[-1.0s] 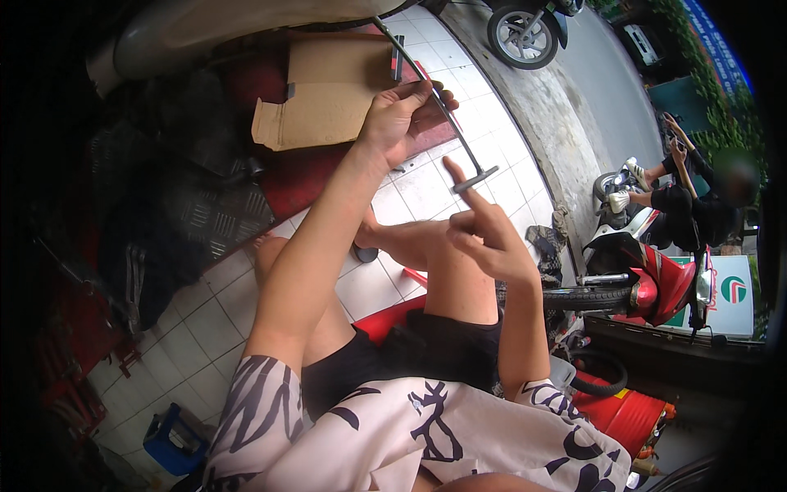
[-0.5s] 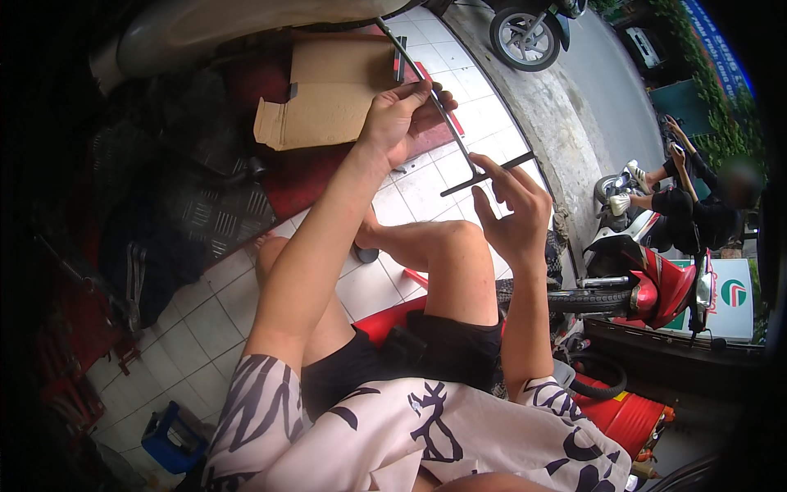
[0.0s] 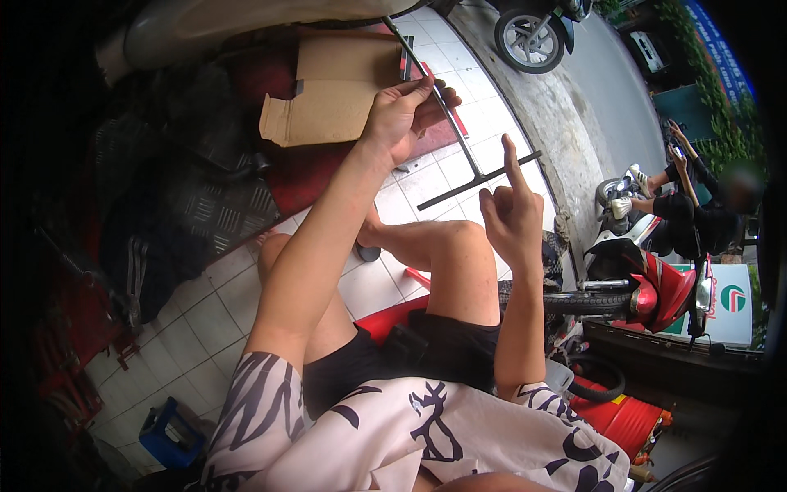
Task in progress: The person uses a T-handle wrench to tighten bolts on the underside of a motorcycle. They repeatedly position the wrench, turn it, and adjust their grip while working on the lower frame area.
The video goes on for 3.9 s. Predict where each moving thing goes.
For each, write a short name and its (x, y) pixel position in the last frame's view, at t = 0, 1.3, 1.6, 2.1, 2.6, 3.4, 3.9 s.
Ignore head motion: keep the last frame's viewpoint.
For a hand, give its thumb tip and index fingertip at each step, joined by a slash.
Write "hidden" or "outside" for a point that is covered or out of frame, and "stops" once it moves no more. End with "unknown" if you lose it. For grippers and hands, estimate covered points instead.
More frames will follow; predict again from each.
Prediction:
metal T-handle wrench: (450, 121) (453, 118) (450, 122) (447, 118) (443, 113) (369, 89) hidden
left hand: (430, 80)/(443, 85) (424, 74)/(436, 78) (425, 75)/(437, 78) (426, 77)/(437, 80) (421, 73)/(434, 78) (335, 80)/(344, 81) (325, 145)/(331, 145)
right hand: (481, 203)/(500, 144) (462, 211)/(476, 152) (447, 206)/(448, 193) (447, 189)/(442, 161) (438, 177)/(444, 156) (396, 115)/(413, 104) (421, 166)/(428, 164)

